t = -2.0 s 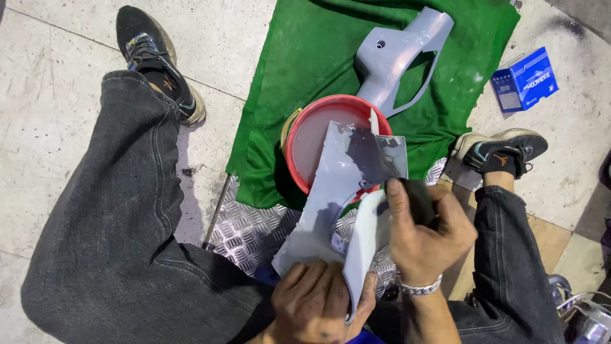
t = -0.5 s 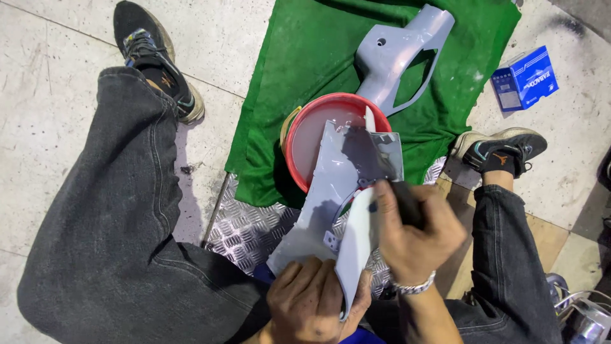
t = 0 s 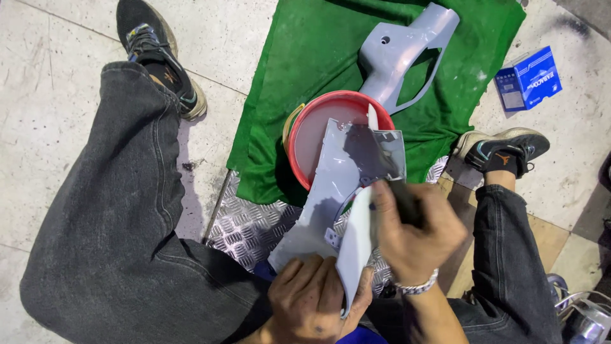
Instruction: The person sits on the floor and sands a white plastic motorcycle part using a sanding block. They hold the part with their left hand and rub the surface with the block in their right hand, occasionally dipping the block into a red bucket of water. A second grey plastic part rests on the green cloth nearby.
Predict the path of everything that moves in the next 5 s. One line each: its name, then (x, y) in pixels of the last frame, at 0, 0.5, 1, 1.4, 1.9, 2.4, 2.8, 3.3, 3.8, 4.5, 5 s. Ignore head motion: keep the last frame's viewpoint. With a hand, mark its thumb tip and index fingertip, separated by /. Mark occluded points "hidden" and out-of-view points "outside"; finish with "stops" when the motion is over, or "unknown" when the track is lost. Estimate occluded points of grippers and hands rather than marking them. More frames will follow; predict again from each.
dark sanding block: (405, 203) (402, 204) (402, 202) (413, 198) (409, 197) (402, 200) (387, 206) (388, 217) (403, 236) (374, 242) (375, 244)
left hand: (373, 271)/(341, 277) (374, 270)/(342, 276) (370, 272)/(339, 267) (370, 269)/(340, 273) (370, 268)/(339, 274) (370, 268)/(339, 267) (370, 270)/(339, 274) (370, 269)/(337, 273) (372, 271)/(339, 276) (373, 273)/(348, 263) (374, 276)/(345, 270)
right hand: (379, 186)/(398, 192) (376, 186)/(396, 196) (377, 184)/(392, 194) (388, 180)/(407, 192) (383, 180)/(404, 189) (377, 182)/(400, 194) (360, 201)/(376, 211) (383, 215)/(413, 174) (394, 235)/(395, 211) (374, 233)/(362, 220) (376, 240)/(366, 221)

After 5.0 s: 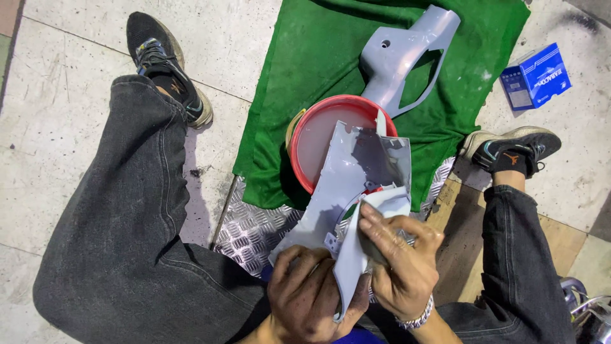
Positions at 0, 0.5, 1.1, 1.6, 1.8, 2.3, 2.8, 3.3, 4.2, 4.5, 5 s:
dark sanding block: (372, 247) (373, 247) (372, 257) (373, 228) (382, 216) (378, 214) (398, 199) (394, 193) (375, 185) (393, 183) (387, 182)
left hand: (370, 278)/(342, 272) (369, 277)/(341, 271) (370, 279)/(343, 273) (367, 278)/(339, 269) (367, 275)/(340, 270) (366, 273)/(339, 267) (370, 273)/(342, 271) (370, 266)/(343, 262) (361, 261)/(334, 260) stops
right hand: (374, 242)/(364, 224) (387, 248)/(365, 224) (376, 257)/(363, 239) (373, 225)/(363, 217) (392, 226)/(367, 204) (394, 227)/(367, 202) (401, 218)/(381, 193) (393, 214)/(375, 191) (393, 198)/(373, 166) (391, 188)/(388, 157) (387, 204)/(379, 167)

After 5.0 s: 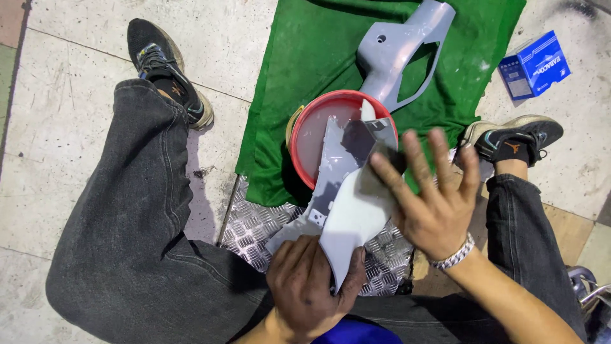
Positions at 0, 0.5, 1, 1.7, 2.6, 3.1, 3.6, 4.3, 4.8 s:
white plastic motorcycle cover: (346, 196) (334, 193) (353, 192) (346, 193) (349, 193) (360, 195) (351, 197) (371, 188) (364, 185)
dark sanding block: (384, 170) (364, 195) (386, 182) (375, 183) (372, 184) (379, 182) (357, 201) (359, 202) (371, 197)
left hand: (361, 250)/(335, 251) (341, 241)/(317, 242) (339, 254)/(311, 241) (316, 262)/(292, 250) (319, 275)/(329, 189) (349, 183)/(352, 179) (354, 180)/(356, 174) (363, 182)/(367, 175) (359, 182)/(366, 178)
right hand: (384, 192)/(375, 156) (360, 219)/(357, 185) (386, 201)/(384, 178) (378, 201)/(370, 182) (377, 210)/(369, 186) (380, 210)/(375, 187) (355, 227)/(349, 208) (371, 230)/(352, 207) (366, 242)/(340, 227)

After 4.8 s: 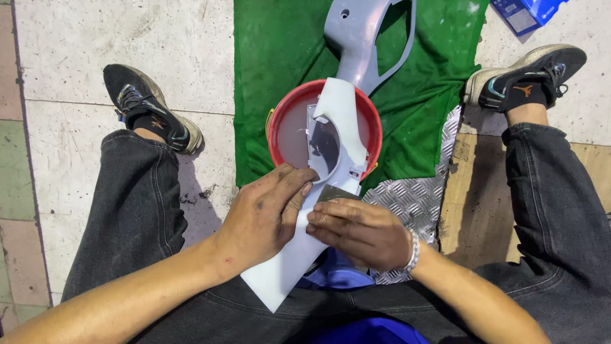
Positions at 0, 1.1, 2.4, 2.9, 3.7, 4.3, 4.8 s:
dark sanding block: (334, 196) (358, 164) (361, 160) (356, 163) (356, 167) (357, 162) (359, 162)
right hand: (334, 245)/(309, 234) (361, 188)/(352, 174) (367, 180)/(357, 163) (366, 185)/(353, 168) (362, 199)/(348, 181) (365, 191)/(350, 173) (367, 191)/(354, 171)

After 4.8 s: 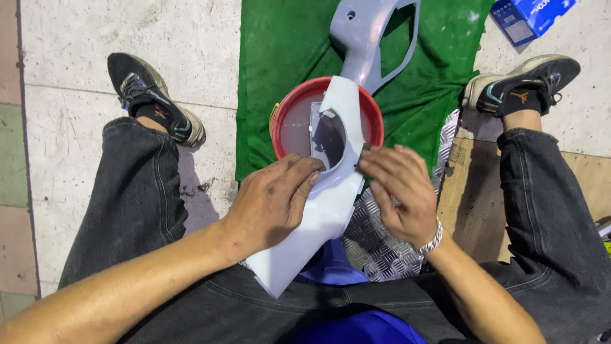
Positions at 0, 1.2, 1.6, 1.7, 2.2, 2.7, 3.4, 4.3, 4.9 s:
dark sanding block: (365, 155) (373, 159) (373, 160) (372, 166) (375, 171) (377, 179) (378, 172) (380, 168) (383, 170)
right hand: (372, 183)/(360, 164) (373, 165)/(367, 153) (373, 164)/(366, 154) (371, 168)/(365, 158) (366, 169)/(360, 159) (375, 187)/(361, 167) (368, 171)/(361, 159) (370, 168)/(363, 156) (372, 167)/(364, 157)

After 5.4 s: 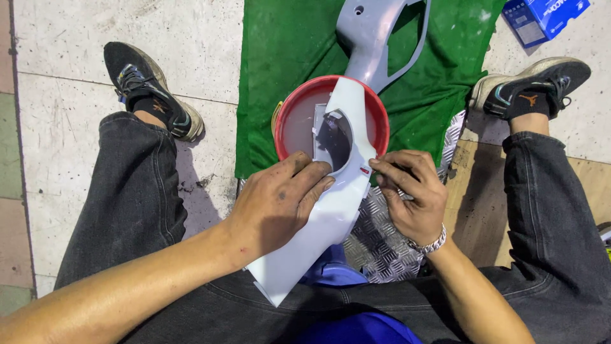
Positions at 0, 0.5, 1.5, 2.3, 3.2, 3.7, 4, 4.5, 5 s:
dark sanding block: (391, 180) (388, 174) (388, 168) (378, 175) (383, 176) (383, 179) (379, 180) (380, 172) (382, 170)
right hand: (377, 176)/(371, 162) (378, 167)/(373, 157) (382, 161)/(376, 151) (372, 171)/(368, 166) (381, 172)/(369, 164) (378, 175)/(366, 167) (371, 175)/(361, 166) (382, 168)/(370, 159) (386, 165)/(372, 157)

